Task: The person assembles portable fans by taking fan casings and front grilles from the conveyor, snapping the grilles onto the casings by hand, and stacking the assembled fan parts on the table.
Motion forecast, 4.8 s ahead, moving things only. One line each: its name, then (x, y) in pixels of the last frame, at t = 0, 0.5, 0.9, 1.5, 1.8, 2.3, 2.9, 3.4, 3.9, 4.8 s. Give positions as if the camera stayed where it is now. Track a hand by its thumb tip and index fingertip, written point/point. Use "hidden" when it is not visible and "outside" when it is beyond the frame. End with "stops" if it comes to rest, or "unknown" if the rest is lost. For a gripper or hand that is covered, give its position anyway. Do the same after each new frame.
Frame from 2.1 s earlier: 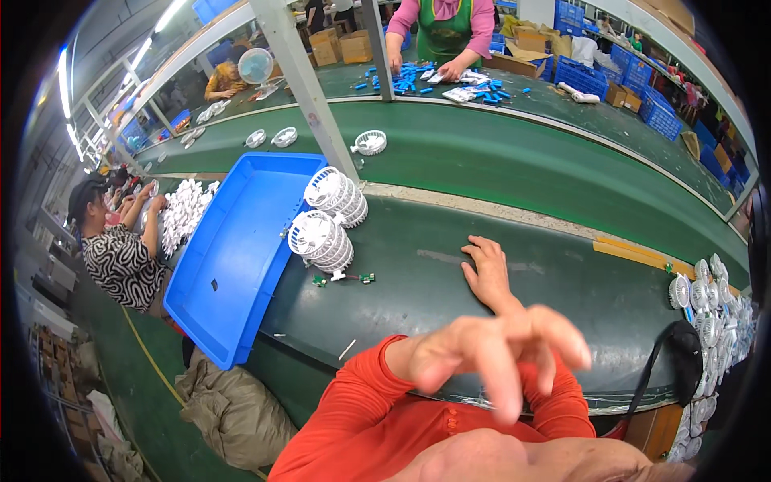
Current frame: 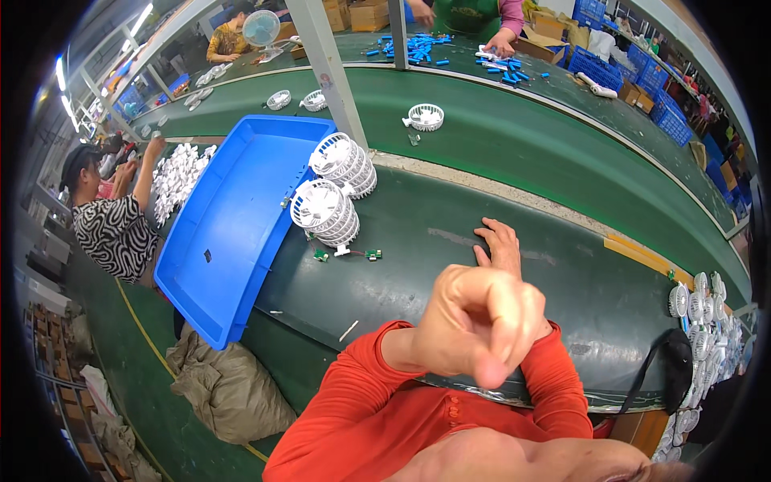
left hand: (476, 380)/(494, 353) (373, 387)/(505, 465) (364, 386)/outside (360, 400)/(468, 481) (334, 406)/outside (315, 402)/outside (324, 422)/(462, 476) (525, 338)/(528, 314) (508, 353)/(509, 344) (566, 398)/(566, 394)

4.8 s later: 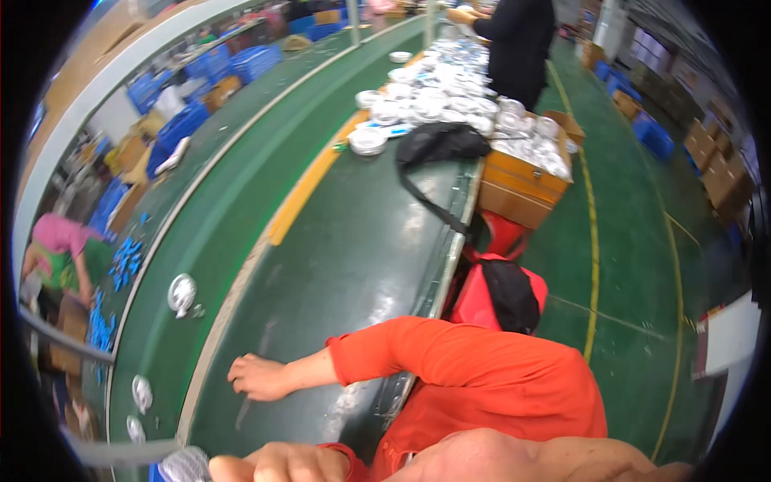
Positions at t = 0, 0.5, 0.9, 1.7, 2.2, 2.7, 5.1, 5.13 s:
right hand: (253, 396)/(243, 392) (252, 395)/(239, 388) (254, 394)/(241, 388) (253, 393)/(241, 386) (254, 394)/(241, 387) (253, 393)/(241, 386) (258, 376)/(242, 374) (258, 374)/(242, 371)

